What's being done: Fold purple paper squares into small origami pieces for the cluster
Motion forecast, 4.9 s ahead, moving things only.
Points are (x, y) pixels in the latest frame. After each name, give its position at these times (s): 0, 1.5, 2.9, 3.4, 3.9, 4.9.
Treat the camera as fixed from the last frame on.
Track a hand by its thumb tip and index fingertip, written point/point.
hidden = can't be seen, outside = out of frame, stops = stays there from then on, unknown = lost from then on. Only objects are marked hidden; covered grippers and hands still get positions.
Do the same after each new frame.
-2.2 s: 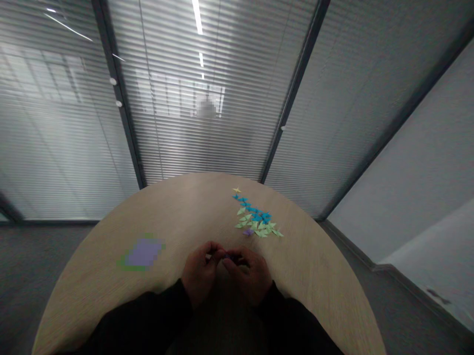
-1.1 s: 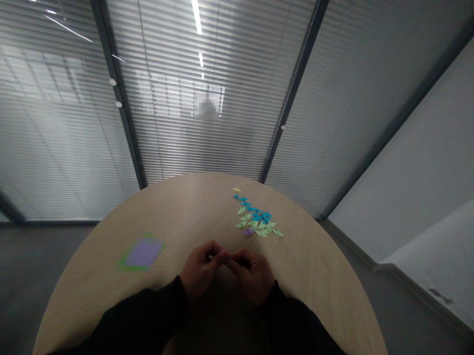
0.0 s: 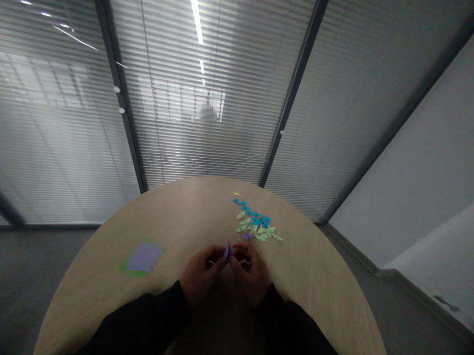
left hand: (230, 257)/(232, 254) (232, 257)/(228, 254) (231, 260)/(229, 258) (230, 258)/(229, 263) (228, 255)/(226, 260) (231, 256)/(230, 261)
right hand: (232, 255)/(233, 248) (235, 256)/(231, 258) (232, 258)/(232, 262) (231, 259)/(230, 262) (233, 262)/(231, 260) (234, 259)/(233, 255)

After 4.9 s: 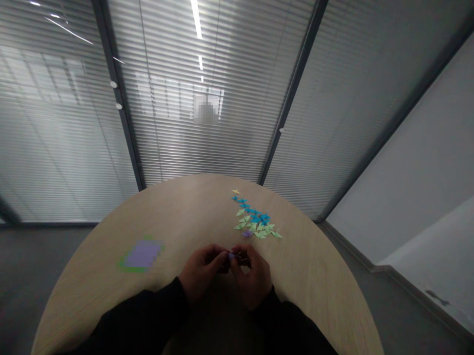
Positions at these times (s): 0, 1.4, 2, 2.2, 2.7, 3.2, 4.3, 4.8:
right hand: (234, 256)/(232, 252) (233, 251)/(234, 256) (235, 253)/(235, 254) (236, 252)/(236, 254) (232, 254)/(233, 256) (231, 255)/(230, 256) (228, 255)/(227, 258) (228, 255)/(230, 264)

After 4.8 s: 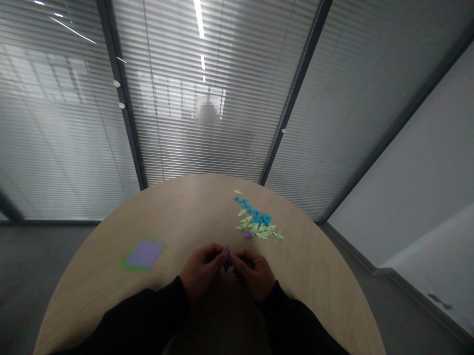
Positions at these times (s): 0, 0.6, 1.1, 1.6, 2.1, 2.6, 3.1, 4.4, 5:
left hand: (232, 252)/(229, 262) (231, 252)/(232, 259) (236, 260)/(234, 254) (233, 255)/(233, 261) (236, 259)/(230, 260) (238, 262)/(231, 264) (237, 263)/(232, 265) (232, 252)/(227, 260) (234, 253)/(231, 260)

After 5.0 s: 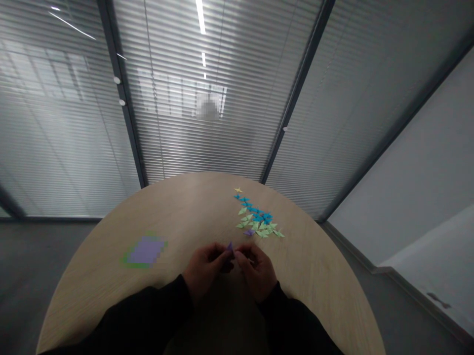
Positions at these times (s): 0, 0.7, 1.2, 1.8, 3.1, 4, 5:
left hand: (235, 251)/(232, 258) (238, 257)/(236, 265) (238, 260)/(237, 266) (239, 260)/(238, 265) (234, 253)/(231, 259) (231, 250)/(233, 253) (232, 248)/(238, 256)

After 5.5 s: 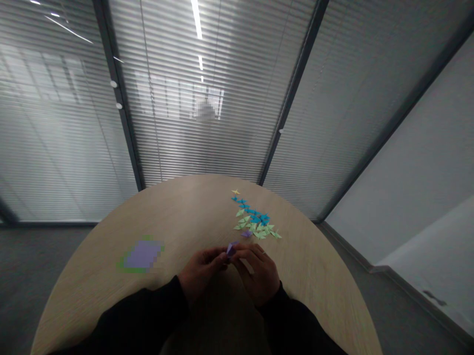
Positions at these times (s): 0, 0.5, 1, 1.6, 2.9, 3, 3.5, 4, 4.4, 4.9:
folded purple paper piece: (230, 250) (231, 251) (230, 253) (227, 250) (226, 259) (227, 260) (227, 260) (228, 258) stops
left hand: (231, 255)/(237, 254) (232, 256)/(237, 252) (233, 260)/(230, 241) (228, 252)/(232, 240) (231, 261)/(232, 256) (232, 261)/(232, 257) (233, 259)/(234, 260) (231, 257)/(231, 255) (231, 256)/(233, 255) (232, 255)/(233, 259)

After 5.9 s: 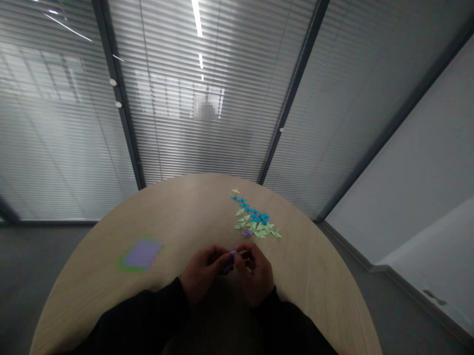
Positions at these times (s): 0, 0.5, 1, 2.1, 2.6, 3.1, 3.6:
right hand: (236, 252)/(236, 251) (237, 251)/(235, 251) (234, 251)/(235, 254) (239, 248)/(234, 250) (229, 252)/(228, 255) (226, 255)/(225, 254) (225, 258)/(223, 255)

